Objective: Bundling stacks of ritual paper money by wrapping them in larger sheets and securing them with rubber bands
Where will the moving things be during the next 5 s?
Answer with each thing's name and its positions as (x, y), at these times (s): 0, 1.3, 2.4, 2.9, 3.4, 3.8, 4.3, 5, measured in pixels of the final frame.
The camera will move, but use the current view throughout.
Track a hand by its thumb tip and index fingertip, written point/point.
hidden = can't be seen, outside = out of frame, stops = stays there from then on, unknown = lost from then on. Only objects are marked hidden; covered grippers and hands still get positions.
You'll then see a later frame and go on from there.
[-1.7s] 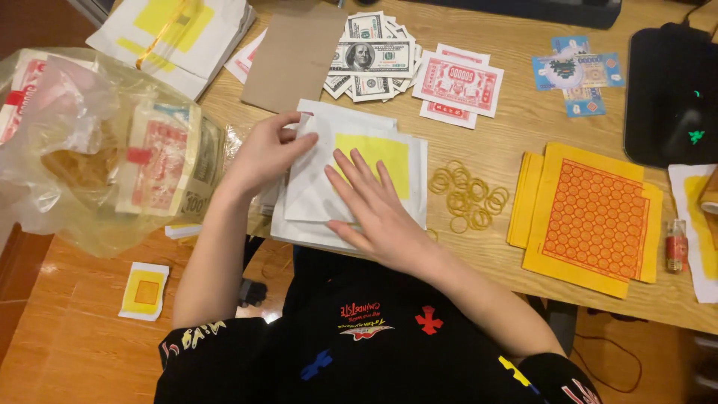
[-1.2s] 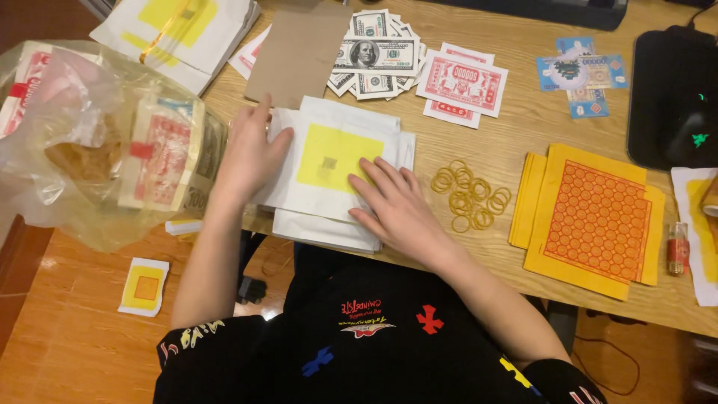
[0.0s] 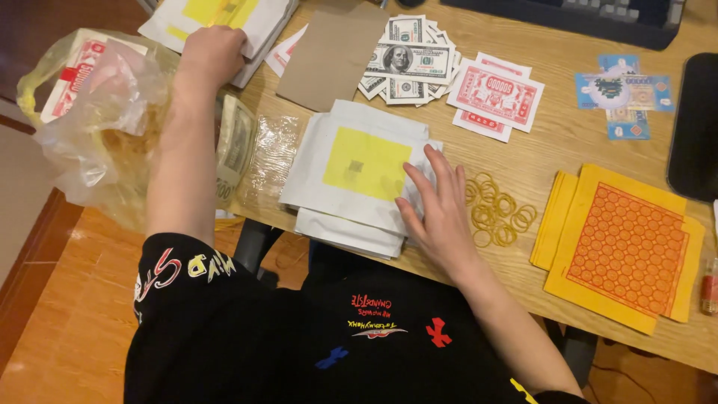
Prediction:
white joss paper sheets with yellow square: hidden hidden outside (479, 176) (566, 160) (580, 173) (538, 203) (538, 205)
ribbon-tied stack of white joss paper: (219, 17) (222, 17) (248, 33) (222, 28) stops
left hand: (229, 54)/(232, 53) (241, 65)/(243, 50) outside (454, 111)/(453, 89) (562, 239)/(560, 156) (551, 208)/(577, 178) (562, 212)/(578, 165) (554, 222)/(570, 157)
right hand: (400, 200)/(406, 168) (404, 199)/(413, 168) (414, 195)/(421, 165) (495, 201)/(502, 163) (532, 206)/(561, 156) (488, 219)/(575, 178) (541, 237)/(580, 160) (535, 228)/(578, 155)

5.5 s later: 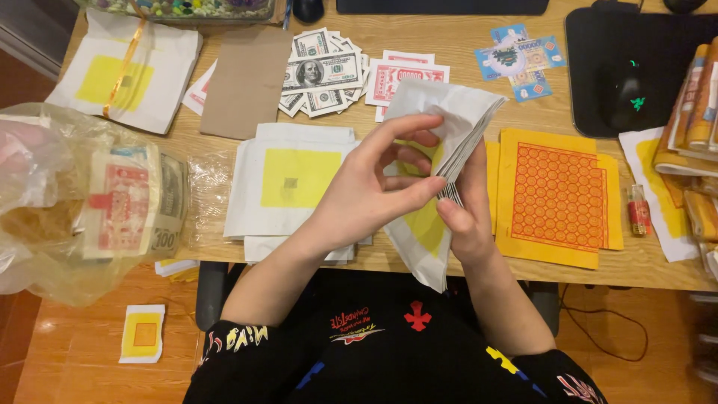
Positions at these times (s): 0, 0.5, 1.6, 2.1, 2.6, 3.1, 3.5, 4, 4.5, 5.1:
white joss paper sheets with yellow square: (429, 174) (429, 176) (410, 180) (282, 187) (269, 249) stops
white joss paper sheets with yellow square: hidden hidden hidden (494, 158) (260, 136) (255, 179) (252, 184) (248, 191) (288, 188) (288, 188)
ribbon-tied stack of white joss paper: (123, 76) (123, 76) (123, 76) (123, 76) (123, 76) (123, 76) (123, 76) (123, 76) (125, 69) (146, 78)
left hand: (440, 186)/(439, 124) (439, 184)/(438, 127) (423, 200)/(433, 173) (234, 156)/(235, 146) (211, 148)/(221, 145) (245, 169)/(242, 169) (276, 163)/(280, 140) (279, 157)/(265, 125) (175, 103)/(159, 92) (137, 89)/(142, 98)
right hand: (442, 198)/(459, 122) (438, 194)/(455, 120) (431, 195)/(453, 136) (517, 160)/(548, 108) (348, 184)/(324, 130) (295, 232)/(286, 199) (291, 209)/(297, 202) (300, 213)/(294, 175) (320, 199)/(315, 171) (329, 194)/(318, 168)

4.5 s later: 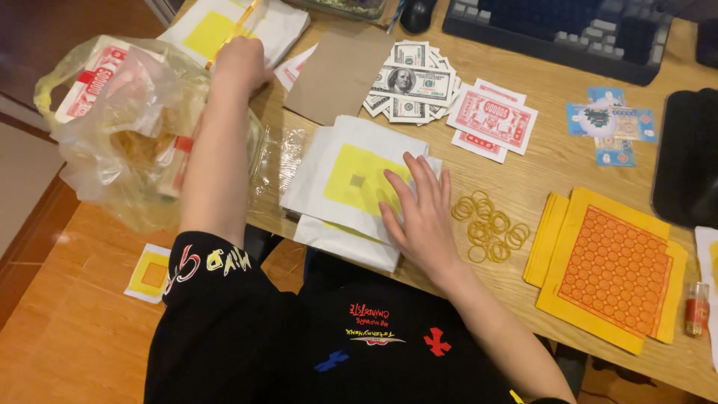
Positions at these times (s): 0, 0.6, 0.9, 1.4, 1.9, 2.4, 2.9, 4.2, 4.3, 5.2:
white joss paper sheets with yellow square: hidden (231, 27) (261, 23) (481, 179) (506, 218) (497, 222) (497, 220) (491, 217) (486, 216) (489, 184)
ribbon-tied stack of white joss paper: (233, 31) (251, 45) (265, 56) (257, 42) stops
left hand: (264, 74)/(253, 60) (239, 52)/(241, 62) (258, 8)/(248, 7) (493, 147)/(475, 157) (537, 229)/(555, 184) (532, 214)/(548, 180) (533, 218)/(542, 180) (520, 209)/(532, 175) (510, 207)/(527, 171) (496, 187)/(505, 170)
right hand: (384, 204)/(388, 176) (393, 202)/(391, 175) (404, 197)/(402, 165) (491, 206)/(516, 145) (566, 192)/(524, 164) (566, 193)/(520, 164) (563, 190)/(515, 162) (556, 186)/(510, 170) (553, 197)/(495, 165) (476, 212)/(494, 155)

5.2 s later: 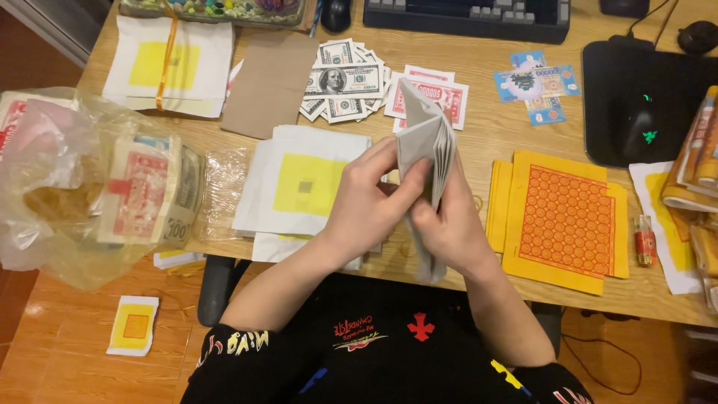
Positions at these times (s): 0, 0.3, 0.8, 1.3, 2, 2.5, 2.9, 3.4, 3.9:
white joss paper sheets with yellow square: (418, 163) (402, 195) (286, 193) (303, 184) (285, 244) stops
white joss paper sheets with yellow square: hidden (462, 194) (535, 189) (479, 151) (295, 181) (301, 184) stops
white joss paper sheets with yellow square: hidden hidden hidden hidden hidden hidden hidden (146, 53) (156, 73)
ribbon-tied stack of white joss paper: (169, 65) (169, 65) (169, 65) (169, 65) (169, 65) (162, 70) (165, 77) (179, 82) (163, 86)
left hand: (422, 164)/(428, 146) (403, 167)/(411, 173) (270, 137)/(277, 87) (279, 131)/(275, 96) (251, 138)/(246, 107) (194, 94)/(203, 84) (189, 86)/(196, 81) (149, 73)/(152, 65) (177, 105)/(184, 87)
right hand: (413, 192)/(418, 134) (473, 195)/(466, 158) (595, 189)/(594, 146) (509, 174)/(509, 150) (294, 232)/(292, 186) (300, 230)/(298, 192) (302, 229)/(301, 189) (306, 226)/(306, 185) (309, 221)/(307, 186)

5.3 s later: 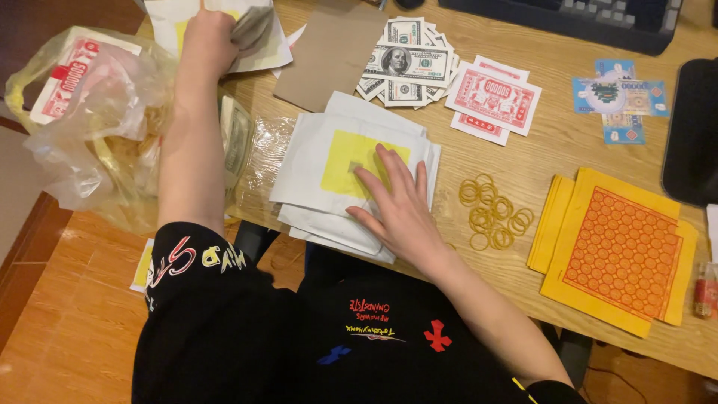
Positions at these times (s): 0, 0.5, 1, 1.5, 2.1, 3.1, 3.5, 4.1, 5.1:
white joss paper sheets with yellow square: (245, 28) outside outside outside (510, 159) (511, 182) (507, 181) (509, 187) (504, 190)
ribbon-tied stack of white joss paper: (224, 39) (226, 14) (229, 25) (235, 42) stops
left hand: (220, 46)/(224, 42) outside unknown
right hand: (350, 210)/(357, 172) (356, 206)/(363, 169) (366, 195)/(372, 162) (397, 181)/(397, 147) (547, 152)/(543, 133) (521, 196)/(564, 126) (507, 191)/(554, 126) (525, 199)/(546, 124) (529, 200)/(540, 125)

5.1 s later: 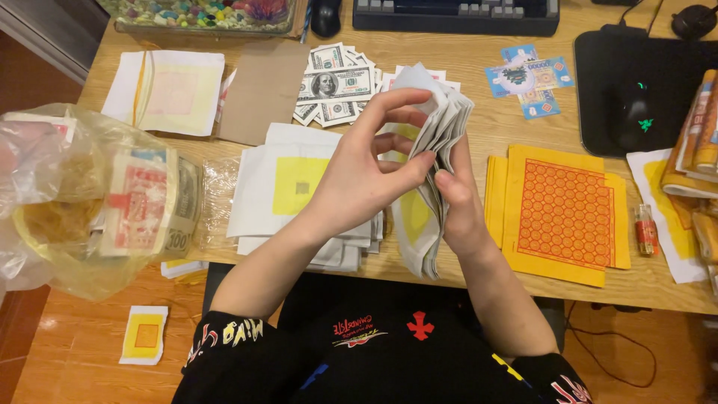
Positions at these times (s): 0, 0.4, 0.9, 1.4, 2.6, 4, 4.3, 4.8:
white joss paper sheets with yellow square: (420, 171) (420, 172) (416, 177) (366, 159) (302, 240) stops
white joss paper sheets with yellow square: hidden hidden hidden (449, 169) (294, 173) (306, 172) stops
left hand: (429, 159)/(428, 102) (426, 160)/(429, 104) (426, 159)/(429, 108) (337, 137)/(340, 102) (241, 160)/(243, 153) (294, 192)/(299, 179) (280, 206)/(288, 200) (285, 222)/(290, 206)
right hand: (438, 173)/(437, 109) (438, 175)/(436, 112) (433, 173)/(437, 120) (477, 164)/(492, 116) (299, 220)/(292, 185) (611, 202)/(606, 190) (603, 215)/(604, 210) (579, 202)/(614, 202)

